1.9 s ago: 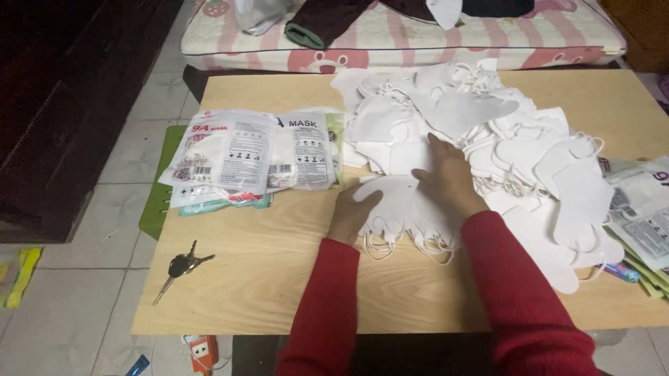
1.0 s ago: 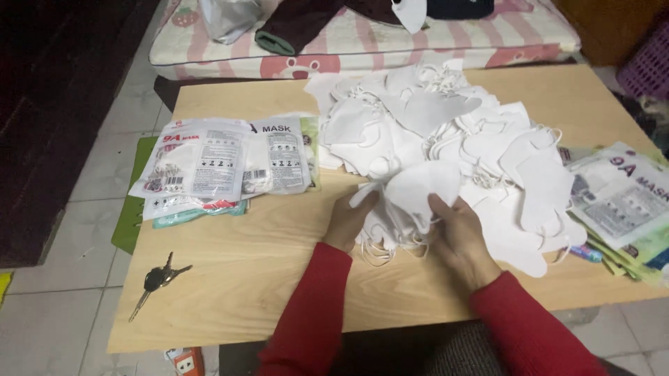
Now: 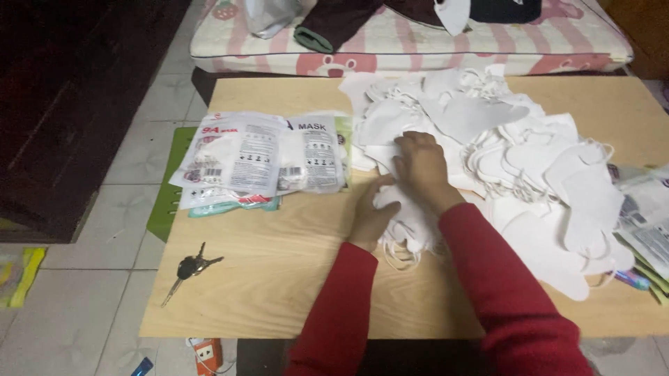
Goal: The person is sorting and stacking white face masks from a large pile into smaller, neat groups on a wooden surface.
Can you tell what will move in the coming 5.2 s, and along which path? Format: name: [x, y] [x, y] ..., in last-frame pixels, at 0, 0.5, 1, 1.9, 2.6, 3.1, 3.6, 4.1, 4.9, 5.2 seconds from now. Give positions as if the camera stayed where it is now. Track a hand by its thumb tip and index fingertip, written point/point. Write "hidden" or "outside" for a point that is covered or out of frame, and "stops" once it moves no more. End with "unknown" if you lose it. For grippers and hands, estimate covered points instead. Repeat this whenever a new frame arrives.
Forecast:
white face mask: [387, 129] [419, 116] [419, 211] [412, 209] hidden hidden hidden hidden hidden hidden
white face mask: hidden hidden hidden [479, 189] [400, 214] [397, 215] hidden hidden hidden hidden
white face mask: hidden hidden hidden hidden [455, 215] [472, 206] [423, 211] [406, 213] hidden hidden
white face mask: hidden hidden hidden hidden hidden hidden [465, 204] [455, 220] [422, 218] [410, 219]
left hand: [400, 205]/[391, 179] [396, 203]/[401, 194] [394, 203]/[387, 194] [391, 201]/[393, 194] [380, 203]/[378, 202] [387, 209]/[380, 205] [403, 192]/[410, 198] [401, 201]/[371, 170] [399, 207]/[397, 203] [386, 202]/[386, 202]
right hand: [399, 159]/[397, 142] [440, 130]/[441, 126] [474, 211]/[478, 209] [507, 194]/[506, 191] [465, 227]/[480, 211] [499, 203]/[498, 200] [443, 217]/[444, 213] [471, 227]/[485, 208] [459, 210]/[456, 203] [466, 223]/[478, 201]

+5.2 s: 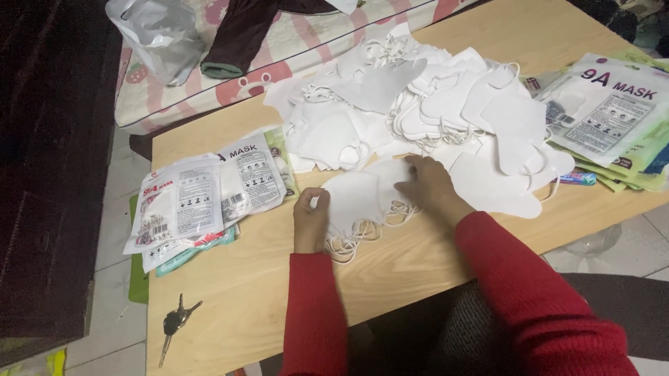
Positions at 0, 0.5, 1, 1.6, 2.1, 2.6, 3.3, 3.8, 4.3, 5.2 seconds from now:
white face mask: [390, 180] [387, 153] [347, 199] [342, 203] hidden hidden hidden hidden hidden hidden
white face mask: hidden hidden [390, 180] [402, 155] [365, 171] [372, 153] [340, 188] [341, 191] hidden hidden
white face mask: hidden hidden hidden hidden hidden hidden [387, 180] [393, 156] [380, 154] [384, 155]
left hand: [325, 193]/[326, 193] [326, 199]/[330, 187] [331, 194]/[331, 192] [323, 195]/[317, 191] [326, 188]/[335, 182] [310, 185]/[311, 179] [325, 191]/[314, 167] [324, 196]/[330, 184] [327, 183]/[345, 193] [331, 191]/[329, 197]
right hand: [402, 186]/[408, 161] [409, 153]/[411, 149] [402, 175]/[412, 160] [423, 150]/[424, 146] [398, 166]/[397, 165] [406, 158]/[401, 160] [397, 185]/[411, 168] [419, 149]/[424, 138] [407, 158]/[406, 146] [414, 150]/[417, 146]

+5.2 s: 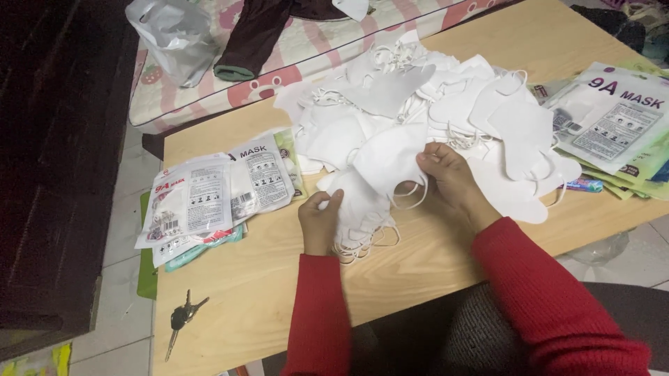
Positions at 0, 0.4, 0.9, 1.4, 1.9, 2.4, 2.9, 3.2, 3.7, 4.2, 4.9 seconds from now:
white face mask: [392, 159] [356, 194] [357, 209] [357, 209] hidden hidden hidden hidden hidden hidden hidden
white face mask: [337, 139] [337, 139] [337, 144] [371, 165] [362, 200] [362, 203] [362, 203] hidden hidden hidden hidden
white face mask: hidden hidden hidden hidden [338, 136] [338, 136] [340, 145] [351, 174] [357, 197] [286, 211] [353, 193]
stack of white face masks: [361, 212] [361, 212] [361, 212] [361, 212] [361, 212] [361, 212] [361, 212] [361, 212] [361, 212] [351, 212] [398, 197]
left hand: [338, 194]/[335, 200] [344, 196]/[332, 186] [344, 208]/[348, 201] [333, 187]/[344, 198] [343, 192]/[339, 198] [342, 196]/[336, 191] [340, 196]/[336, 197] [334, 191]/[321, 177] [343, 191]/[340, 185] [277, 199]/[288, 187] [330, 190]/[328, 183]
right hand: [422, 155]/[425, 151] [382, 192]/[381, 188] [367, 161]/[361, 143] [396, 158]/[390, 158] [384, 222]/[380, 220] [363, 158]/[358, 145] [371, 146]/[370, 142] [379, 178]/[378, 175] [379, 225]/[376, 218] [350, 256]/[335, 223] [416, 215]/[400, 186]

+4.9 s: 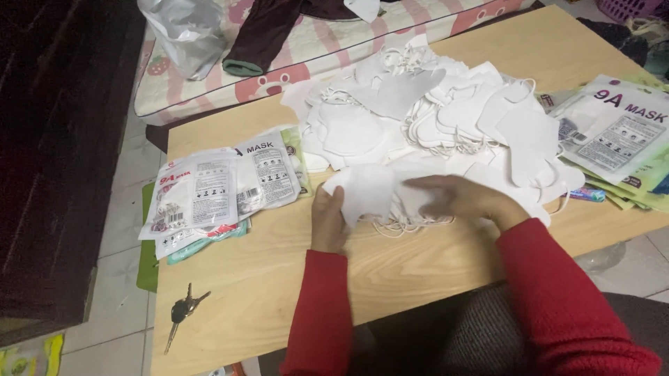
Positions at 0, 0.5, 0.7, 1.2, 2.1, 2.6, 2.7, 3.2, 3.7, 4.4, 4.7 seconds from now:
stack of white face masks: [416, 193] [443, 193] stops
white face mask: hidden [420, 184] [418, 184] [427, 179] [374, 197] [346, 191] [348, 192] [355, 195] [355, 195] hidden hidden
white face mask: hidden hidden hidden hidden hidden [408, 181] [408, 181] [408, 176] [410, 179] [372, 206] [346, 193]
left hand: [340, 186]/[338, 179] [346, 189]/[345, 182] [340, 192]/[339, 186] [326, 187]/[335, 185] [347, 188]/[352, 182] [319, 187]/[320, 181] [323, 186]/[322, 181] [331, 193]/[319, 170] [330, 192]/[335, 179] [352, 193]/[352, 187] [321, 189]/[310, 178]
right hand: [426, 214]/[410, 185] [426, 199]/[431, 175] [430, 197]/[433, 180] [441, 178]/[443, 163] [385, 197]/[390, 187] [415, 185]/[430, 158] [417, 186]/[431, 166] [428, 189]/[434, 168] [433, 187]/[437, 171] [388, 193]/[385, 189] [409, 187]/[427, 166]

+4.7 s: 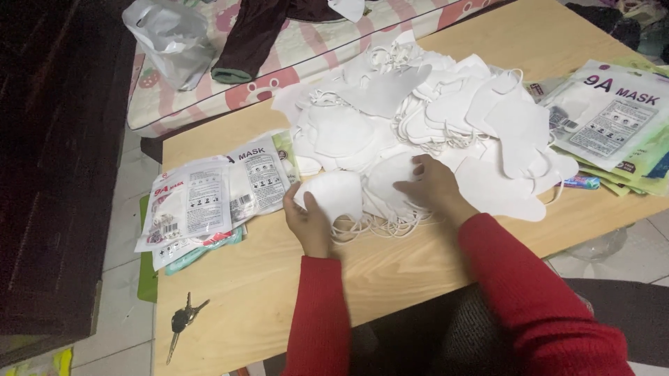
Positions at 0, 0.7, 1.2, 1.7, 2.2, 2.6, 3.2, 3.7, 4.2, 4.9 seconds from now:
white face mask: [391, 182] [382, 165] [336, 192] [335, 192] hidden hidden hidden hidden hidden hidden
white face mask: hidden hidden [386, 184] [395, 181] [345, 194] [335, 194] [335, 194] hidden hidden hidden
white face mask: hidden hidden hidden hidden [399, 177] [399, 177] [396, 180] [370, 176] [352, 188] [333, 197]
left hand: [309, 193]/[298, 183] [329, 190]/[321, 180] [316, 193]/[295, 176] [320, 195]/[320, 182] [345, 192]/[340, 182] [308, 191]/[315, 184] [320, 191]/[313, 181] [329, 192]/[327, 182] [338, 194]/[335, 187] [307, 197]/[301, 183]
right hand: [398, 185]/[415, 163] [385, 173]/[395, 164] [397, 183]/[396, 167] [414, 174]/[422, 165] [350, 226]/[346, 196] [420, 185]/[435, 163] [422, 184]/[433, 166] [393, 175]/[386, 170] [347, 239]/[339, 237] [420, 182]/[429, 169]

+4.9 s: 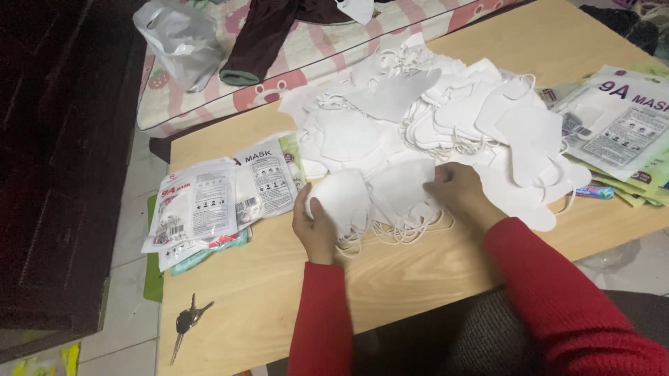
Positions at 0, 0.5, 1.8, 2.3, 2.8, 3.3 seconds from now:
white face mask: [402, 187] [366, 186] [350, 201] hidden hidden hidden
white face mask: hidden hidden hidden [350, 194] [335, 195] hidden
white face mask: hidden hidden hidden [408, 180] [400, 191] [357, 192]
left hand: [314, 200]/[309, 185] [322, 193]/[324, 184] [337, 197]/[332, 189] [327, 197]/[321, 186] [317, 200]/[322, 190] [354, 201]/[340, 188]
right hand: [429, 186]/[437, 174] [402, 180]/[402, 179] [389, 201]/[384, 196] [387, 200]/[380, 197] [421, 201]/[430, 179] [367, 228]/[358, 209]

